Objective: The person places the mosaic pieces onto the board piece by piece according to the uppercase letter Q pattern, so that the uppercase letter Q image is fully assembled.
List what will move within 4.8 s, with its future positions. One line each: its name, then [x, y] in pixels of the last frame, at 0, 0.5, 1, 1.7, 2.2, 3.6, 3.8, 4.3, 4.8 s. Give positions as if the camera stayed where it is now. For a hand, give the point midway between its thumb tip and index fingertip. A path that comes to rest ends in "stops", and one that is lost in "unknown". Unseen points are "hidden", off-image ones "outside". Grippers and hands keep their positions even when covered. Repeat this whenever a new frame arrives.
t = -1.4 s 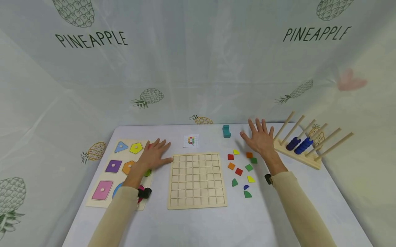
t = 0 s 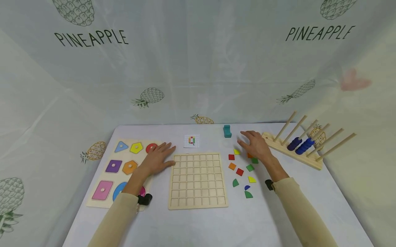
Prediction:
yellow quarter-circle mosaic piece: [237, 152] [236, 152] [235, 151] [234, 150] [234, 148] [203, 157] [200, 159] [195, 163] [191, 164]
left hand: [175, 157] [178, 164] [178, 164] [177, 163] [175, 168] [172, 171] stops
right hand: [242, 138] [238, 153] [237, 153] [236, 153] [235, 149] [205, 157] [202, 159] [196, 162] [192, 164]

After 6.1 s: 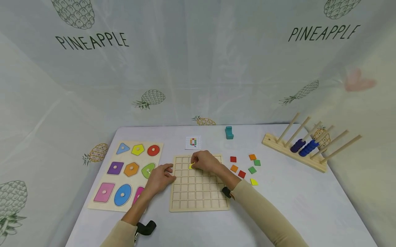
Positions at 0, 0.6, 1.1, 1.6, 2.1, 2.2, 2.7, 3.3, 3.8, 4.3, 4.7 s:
right hand: [192, 168] [193, 168] [193, 167] [194, 167] [209, 162] [212, 161] [228, 160] [235, 161] stops

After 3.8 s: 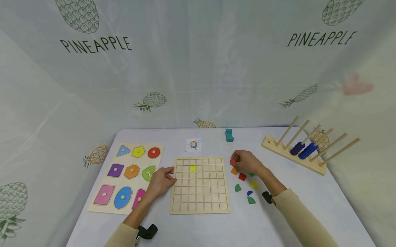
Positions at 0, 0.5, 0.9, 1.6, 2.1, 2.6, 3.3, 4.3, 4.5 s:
red square mosaic piece: [233, 162] [232, 162] [232, 163] [228, 161] [219, 162] [213, 163] [205, 165] [199, 168] [199, 168]
right hand: [235, 164] [235, 164] [234, 164] [230, 162] [221, 162] [215, 162] [207, 165] [201, 169] [200, 169]

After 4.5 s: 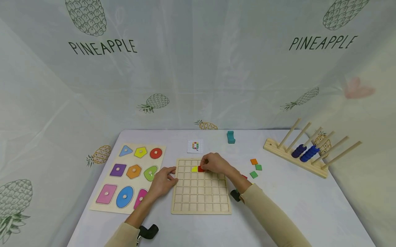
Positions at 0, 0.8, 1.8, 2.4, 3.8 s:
right hand: [202, 170] [202, 170] [203, 170] [204, 169] [253, 178]

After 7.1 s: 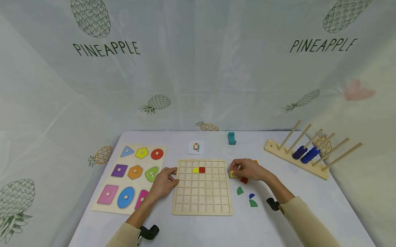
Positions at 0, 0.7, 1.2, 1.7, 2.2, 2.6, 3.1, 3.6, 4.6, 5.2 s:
yellow quarter-circle mosaic piece: [233, 174] [220, 171] [211, 170] stops
right hand: [234, 175] [220, 171] [211, 170] [208, 170] stops

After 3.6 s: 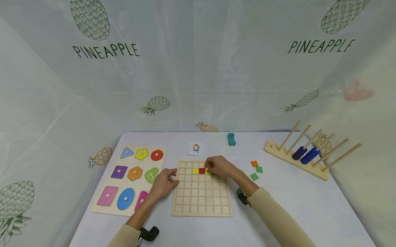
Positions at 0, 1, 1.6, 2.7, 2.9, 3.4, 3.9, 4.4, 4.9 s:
right hand: [207, 172] [207, 172] [207, 172] [212, 170] [219, 170] [236, 170] [255, 168] [263, 169] [263, 172]

